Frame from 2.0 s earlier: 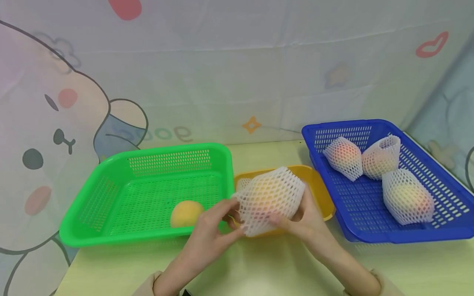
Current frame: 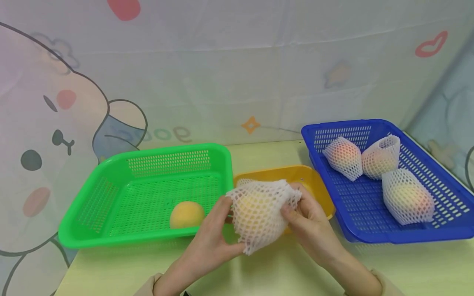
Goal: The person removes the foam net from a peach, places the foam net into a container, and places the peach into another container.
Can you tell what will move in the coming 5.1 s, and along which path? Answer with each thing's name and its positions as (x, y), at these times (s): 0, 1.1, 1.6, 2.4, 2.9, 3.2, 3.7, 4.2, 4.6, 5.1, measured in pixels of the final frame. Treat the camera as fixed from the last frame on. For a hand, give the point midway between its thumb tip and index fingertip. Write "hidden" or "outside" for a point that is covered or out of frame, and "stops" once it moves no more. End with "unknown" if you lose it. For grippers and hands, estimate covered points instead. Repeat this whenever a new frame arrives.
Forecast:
yellow peach with red blush: (256, 212) (249, 212) (245, 210) (241, 208) (239, 204) (233, 199) (219, 191) (213, 192) stops
white foam net: (263, 212) (264, 209) (271, 200) (283, 189) (291, 180) (294, 174) (292, 170) (284, 182) (280, 189) (278, 191)
left hand: (245, 218) (243, 216) (242, 210) (242, 207) (237, 203) (232, 198) (219, 191) (211, 191) stops
right hand: (275, 197) (285, 192) (295, 185) (307, 176) (316, 172) (317, 173) (311, 180) (298, 191) (294, 195) (280, 206)

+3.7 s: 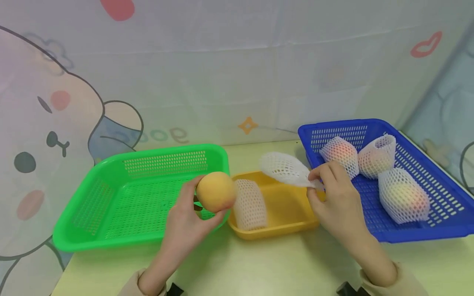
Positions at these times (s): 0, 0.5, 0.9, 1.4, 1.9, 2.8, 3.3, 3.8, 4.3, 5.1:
yellow peach with red blush: (216, 192) (210, 192) (208, 194) (207, 193) (206, 193) (201, 190) stops
white foam net: (289, 170) (281, 183) (277, 189) (275, 191) (278, 197) stops
left hand: (216, 192) (208, 192) (205, 193) (205, 190) (206, 190) (209, 193) stops
right hand: (308, 181) (295, 191) (291, 196) (277, 206) (279, 207) (288, 201) (304, 192) (319, 188) (338, 181) (360, 173)

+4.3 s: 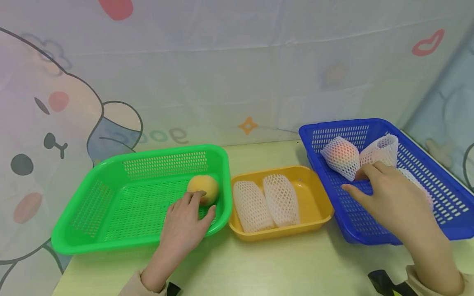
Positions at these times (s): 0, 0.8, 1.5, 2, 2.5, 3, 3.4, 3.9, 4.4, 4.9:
pale peach with red speckles: (421, 191) (421, 191) (421, 191) (421, 191) (406, 198) (406, 200) (402, 201) (404, 201) (403, 201) (400, 196)
white foam net: (416, 184) (416, 184) (416, 184) (416, 184) (399, 197) (400, 201) (396, 200) (397, 201) (396, 202) (395, 198)
right hand: (340, 182) (363, 174) (367, 173) (375, 174) (387, 185) (389, 195) (381, 194) (383, 194) (382, 194) (379, 189)

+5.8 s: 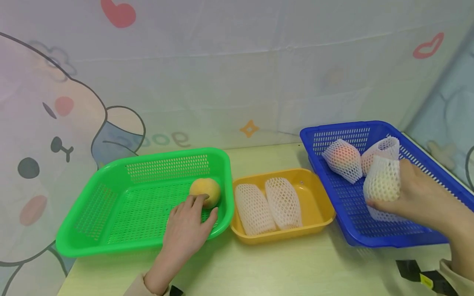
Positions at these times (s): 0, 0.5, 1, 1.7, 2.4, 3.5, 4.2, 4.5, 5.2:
pale peach with red speckles: (386, 188) (380, 187) (372, 186) (348, 190) (333, 194) (299, 200) (282, 211) (277, 215) (272, 217)
white foam net: (384, 188) (378, 187) (369, 186) (346, 190) (330, 193) (299, 198) (283, 207) (278, 212) (274, 216)
left hand: (212, 200) (212, 200) (212, 200) (213, 200) (224, 203) (236, 210) (254, 232) (255, 234) (254, 224)
right hand: (368, 183) (359, 184) (355, 179) (333, 186) (317, 188) (288, 192) (277, 201) (272, 205) (267, 208)

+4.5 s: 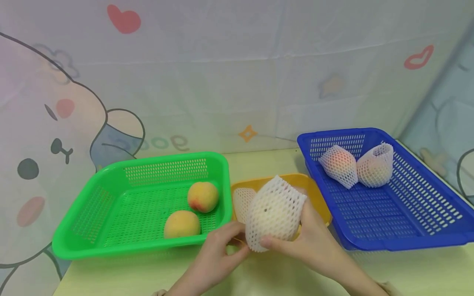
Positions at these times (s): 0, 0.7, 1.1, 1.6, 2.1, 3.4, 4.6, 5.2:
pale peach with red speckles: (274, 217) (270, 219) (263, 224) (258, 225) (256, 228) (223, 207) (161, 203) (156, 207)
white foam net: (276, 214) (272, 218) (265, 220) (264, 219) (267, 221) (307, 174) (296, 190) (299, 201)
left hand: (253, 236) (252, 227) (252, 227) (250, 225) (250, 226) (223, 202) (165, 195) (160, 200)
right hand: (269, 208) (264, 210) (263, 211) (272, 202) (279, 205) (320, 181) (302, 200) (287, 202)

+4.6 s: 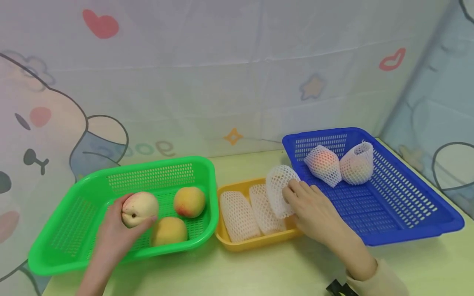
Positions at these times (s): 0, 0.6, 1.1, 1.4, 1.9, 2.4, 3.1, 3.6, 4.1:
pale peach with red speckles: (140, 210) (137, 215) (140, 220) (142, 227) (140, 230) (137, 233) (117, 236) stops
white foam net: (282, 191) (285, 201) (286, 204) (287, 204) (288, 203) stops
left hand: (149, 201) (144, 207) (146, 211) (148, 215) (149, 212) (150, 212) (149, 212) (152, 211) (165, 209)
right hand: (288, 201) (274, 203) (282, 208) (284, 209) (286, 201) (293, 195) (303, 191) (308, 189) (312, 189)

